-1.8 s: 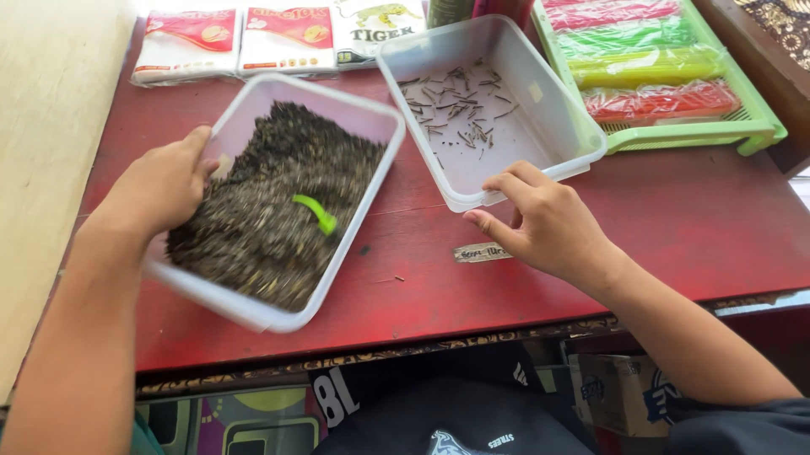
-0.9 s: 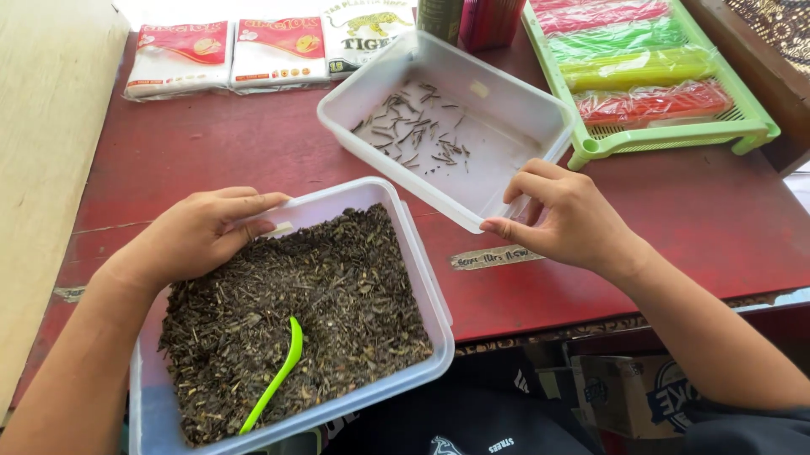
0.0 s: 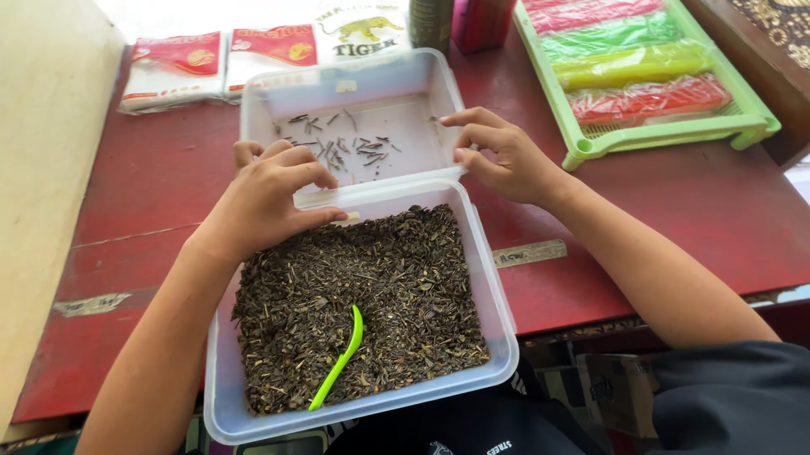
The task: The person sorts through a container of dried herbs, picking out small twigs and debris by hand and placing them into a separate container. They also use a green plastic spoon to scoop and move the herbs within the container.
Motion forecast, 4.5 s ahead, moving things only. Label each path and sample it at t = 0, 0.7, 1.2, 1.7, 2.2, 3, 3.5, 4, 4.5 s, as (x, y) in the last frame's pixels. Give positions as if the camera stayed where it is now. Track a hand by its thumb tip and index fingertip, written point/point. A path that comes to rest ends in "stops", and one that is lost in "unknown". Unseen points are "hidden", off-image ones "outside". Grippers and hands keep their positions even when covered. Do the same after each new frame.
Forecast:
clear plastic container of dried herbs: (359, 312) (397, 295) (404, 285) (407, 284) (403, 283) stops
clear plastic container with twigs: (353, 124) (371, 119) (368, 119) (370, 123) (367, 121) (364, 127) stops
green plastic spoon: (343, 358) (343, 358) (343, 358) (343, 358) (343, 358) (343, 358) (405, 352) (435, 269) (452, 208)
left hand: (341, 216)/(330, 191) (331, 208)/(326, 191) (322, 207)/(316, 193) (266, 149)/(266, 149) (299, 207)/(293, 195) (299, 201)/(289, 182) (226, 128)/(228, 163) (208, 123)/(229, 157) (200, 120)/(225, 155)
right hand: (458, 151)/(461, 160) (464, 182)/(471, 164) (466, 179)/(466, 166) (468, 178)/(467, 164) (467, 177)/(463, 160) (449, 200)/(441, 169) (376, 369)/(380, 358) (434, 257)/(437, 253) (449, 197)/(443, 201)

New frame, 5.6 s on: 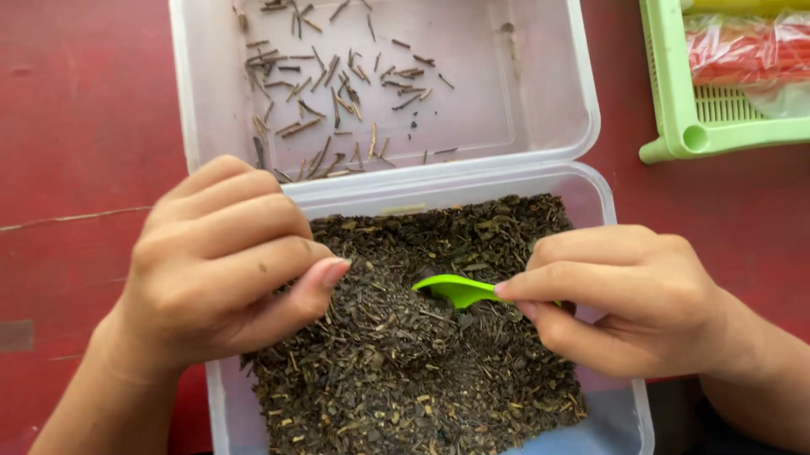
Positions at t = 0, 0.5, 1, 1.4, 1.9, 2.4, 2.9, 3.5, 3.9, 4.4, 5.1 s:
green plastic spoon: (471, 291) (471, 287) (485, 261) (458, 241) (415, 281) (390, 309) (455, 239) (451, 248) (455, 246) (476, 230) (484, 233)
left hand: (343, 259)/(309, 267) (361, 264)/(311, 277) (392, 296)/(349, 294) (384, 295)/(349, 293) (303, 277)/(255, 294) (371, 344)/(334, 322) (395, 333)/(360, 329) (389, 374)/(375, 370) (388, 370)/(370, 374) (407, 347)/(388, 356) (388, 329)/(363, 335)
right hand: (521, 296)/(502, 291) (513, 303)/(496, 306) (519, 284)/(522, 268) (558, 301)/(537, 287) (506, 364)/(493, 364) (487, 380)/(434, 375) (543, 284)/(499, 288) (522, 288)/(486, 285) (514, 284)/(486, 279) (535, 296)/(553, 299) (536, 300)/(563, 305)

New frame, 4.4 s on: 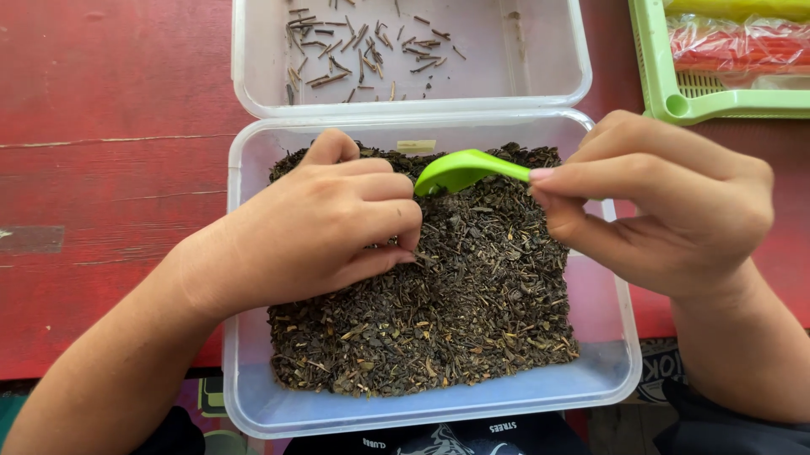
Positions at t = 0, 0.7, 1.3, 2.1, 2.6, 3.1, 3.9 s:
green plastic spoon: (478, 167) (482, 174) (487, 192) (465, 220) (457, 206) (453, 198) (466, 225)
small brown twig: hidden hidden (407, 147) (416, 169) (413, 170) (417, 181) (424, 200)
left hand: (411, 247)/(394, 252) (402, 180)/(379, 189) (398, 159)/(378, 161) (399, 176)/(386, 175) (399, 176)/(386, 178) (397, 171)/(386, 176) (417, 195)/(384, 202)
right hand: (529, 176)/(544, 171) (530, 188)/(553, 186) (534, 187)/(554, 201) (501, 201)/(510, 194) (523, 216)/(554, 203) (517, 221)/(563, 217) (503, 194)/(522, 191)

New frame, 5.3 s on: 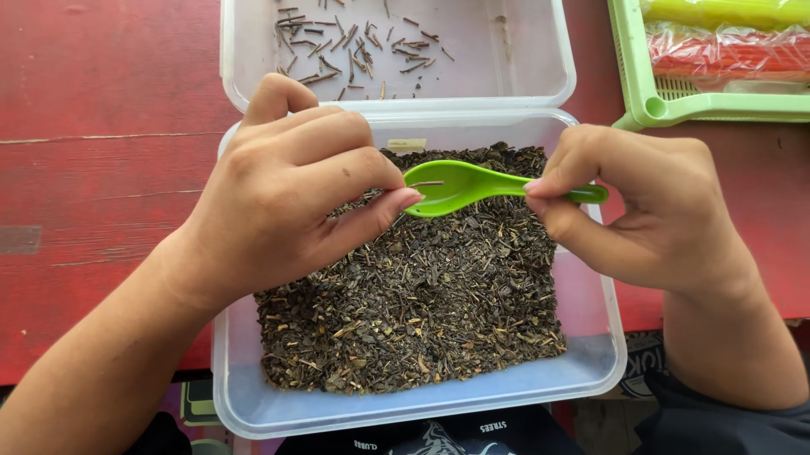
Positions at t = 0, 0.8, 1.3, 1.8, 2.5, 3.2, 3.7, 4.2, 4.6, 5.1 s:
green plastic spoon: (481, 185) (466, 249) (466, 231) (459, 228) (447, 272) (456, 252) (466, 271) (447, 268) stops
small brown twig: (427, 185) (427, 188) (426, 181) (428, 186) (420, 245) (437, 219) (438, 232) (435, 246) (431, 281) (421, 284)
left hand: (418, 183)/(384, 193) (416, 191)/(384, 193) (417, 184)/(388, 191) (416, 188)/(384, 191) (419, 251)/(385, 246) (430, 220)/(401, 220) (431, 240)/(401, 231) (430, 252)/(395, 243) (423, 279)/(386, 271) (428, 257)/(412, 223)
right hand: (534, 193)/(549, 194) (504, 225)/(494, 225) (505, 214)/(499, 216) (506, 240)/(508, 225) (477, 253)/(498, 250) (506, 279)/(542, 276) (496, 261)/(537, 266) (478, 244)/(486, 216) (482, 238)/(491, 209) (490, 223)/(504, 204)

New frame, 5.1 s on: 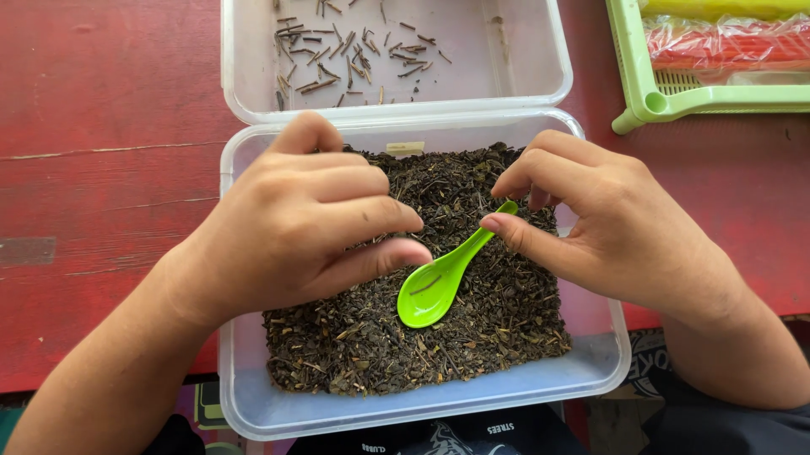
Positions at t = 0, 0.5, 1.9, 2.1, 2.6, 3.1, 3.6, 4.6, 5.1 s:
short dark twig: hidden hidden (488, 151) (498, 141) (460, 239) (424, 304) stops
small brown twig: hidden hidden hidden hidden hidden hidden hidden (469, 258) (417, 294)
left hand: (427, 259)/(411, 226) (373, 158)/(341, 177) (315, 97)/(278, 149) (326, 103)/(282, 157) (317, 100)/(272, 167) (323, 99)/(267, 172) (336, 111)/(276, 181) (393, 187)/(346, 199) (381, 200)/(354, 207)
right hand: (490, 223)/(504, 205) (469, 235)/(473, 224) (483, 146)/(498, 147) (494, 133)/(514, 138) (472, 233)/(479, 231) (546, 307)/(603, 302) (541, 293)/(579, 303) (488, 255)/(481, 244) (458, 371)/(432, 356)

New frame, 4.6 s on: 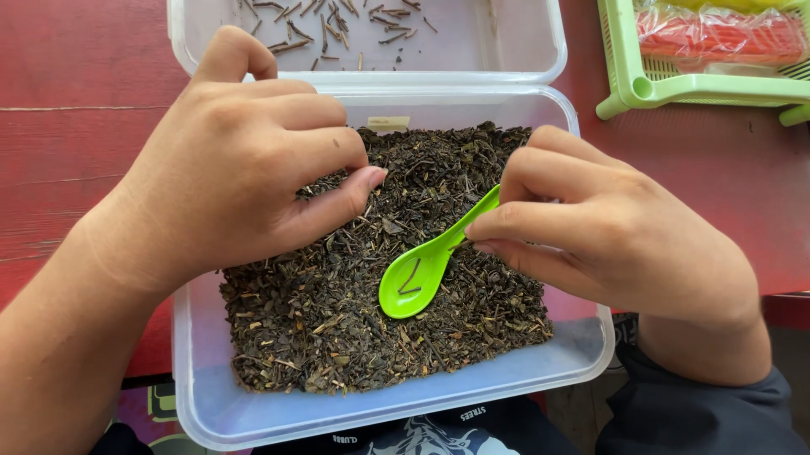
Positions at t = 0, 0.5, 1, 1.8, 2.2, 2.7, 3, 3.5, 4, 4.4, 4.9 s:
small brown twig: (459, 243) (406, 280) stops
thin black twig: hidden hidden hidden (422, 288) (447, 255) hidden hidden hidden hidden hidden hidden
left hand: (381, 163)/(328, 176) (366, 177)/(335, 184) (400, 302)/(383, 289) (412, 304)/(396, 291) (399, 275)/(367, 269) (388, 334)/(347, 333) (384, 348)/(348, 354) (383, 325)/(399, 321) (406, 245)/(368, 246) (404, 224)/(371, 227) (405, 224)/(355, 233)
right hand: (484, 241)/(478, 229) (451, 363)/(421, 347) (447, 351)/(435, 345) (452, 293)/(438, 269) (463, 245)/(473, 238) (442, 350)/(422, 346) (433, 352)/(406, 353) (433, 344)/(428, 340) (440, 348)/(459, 342) (436, 345)/(463, 338) (457, 338)/(474, 343)

